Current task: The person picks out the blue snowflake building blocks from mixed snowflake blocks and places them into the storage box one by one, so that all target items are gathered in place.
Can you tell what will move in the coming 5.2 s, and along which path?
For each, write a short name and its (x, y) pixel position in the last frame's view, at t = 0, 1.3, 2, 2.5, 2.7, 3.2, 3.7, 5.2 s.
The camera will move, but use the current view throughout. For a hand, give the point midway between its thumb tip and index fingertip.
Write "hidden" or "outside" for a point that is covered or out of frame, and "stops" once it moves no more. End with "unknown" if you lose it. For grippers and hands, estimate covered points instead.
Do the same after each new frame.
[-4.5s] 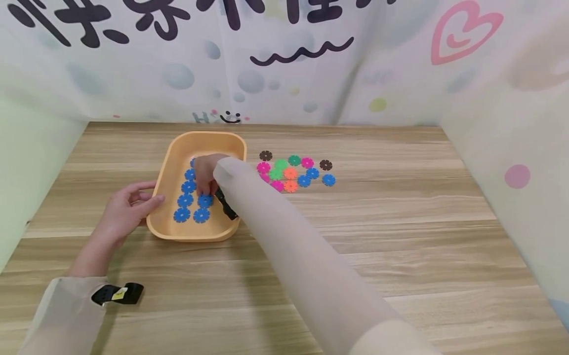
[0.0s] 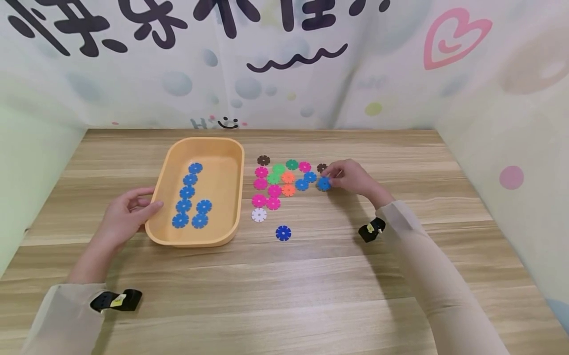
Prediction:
blue snowflake block: (324, 183) (262, 193) (228, 191) (215, 188) (211, 187) (204, 191) (207, 190) (208, 195)
right hand: (325, 180) (260, 188) (223, 185) (213, 180) (207, 181) (202, 185) (205, 187) (196, 169)

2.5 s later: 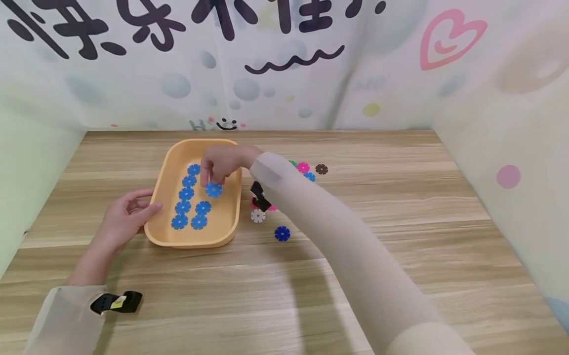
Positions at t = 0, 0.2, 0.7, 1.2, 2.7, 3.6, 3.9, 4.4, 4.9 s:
right hand: (211, 181) (205, 182) (201, 186) (204, 188) (195, 170) (299, 177) (303, 184) stops

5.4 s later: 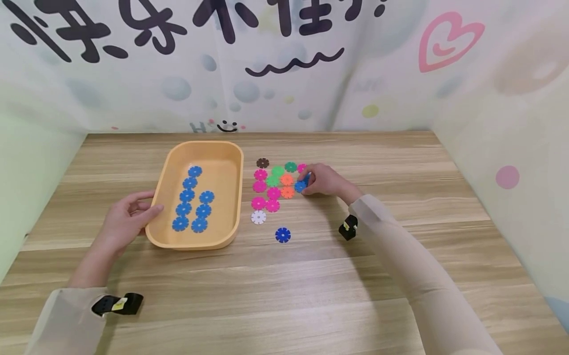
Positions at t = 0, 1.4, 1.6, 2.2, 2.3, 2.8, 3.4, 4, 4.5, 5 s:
blue snowflake block: (300, 186) (299, 184) (293, 183) (249, 181) (242, 182) (222, 184) (210, 184) stops
right hand: (300, 187) (297, 179) (290, 178) (245, 177) (238, 177) (217, 178) (204, 177) (204, 175) (207, 176) (209, 177)

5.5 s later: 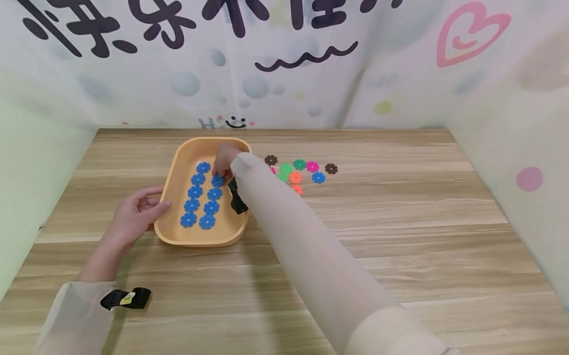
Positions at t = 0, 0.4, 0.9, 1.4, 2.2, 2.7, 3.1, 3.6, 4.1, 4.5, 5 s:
right hand: (219, 174) (205, 159) (237, 156) (289, 170) (315, 175) (315, 177) (317, 178) stops

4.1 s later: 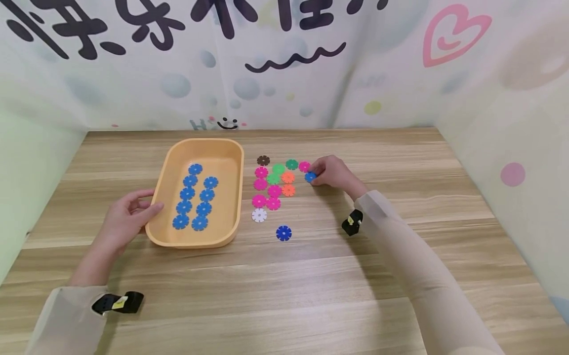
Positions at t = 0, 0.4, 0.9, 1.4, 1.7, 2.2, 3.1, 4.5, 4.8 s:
blue snowflake block: (310, 177) (311, 177) (311, 177) (310, 176) (307, 178) (282, 174) (220, 165) (202, 166) (206, 167)
right hand: (310, 177) (309, 177) (311, 178) (311, 176) (308, 172) (280, 170) (216, 158) (201, 158) (207, 161)

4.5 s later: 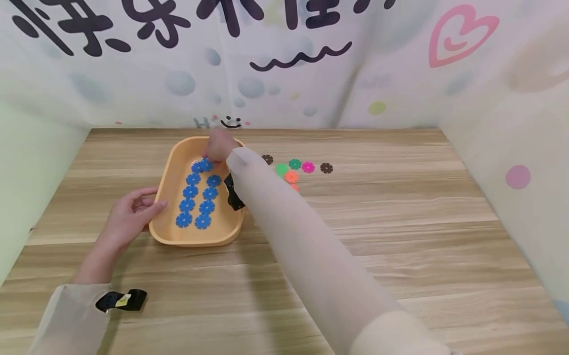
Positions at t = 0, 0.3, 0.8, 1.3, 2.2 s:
right hand: (205, 156) (211, 159) (217, 159) (217, 156) (205, 156)

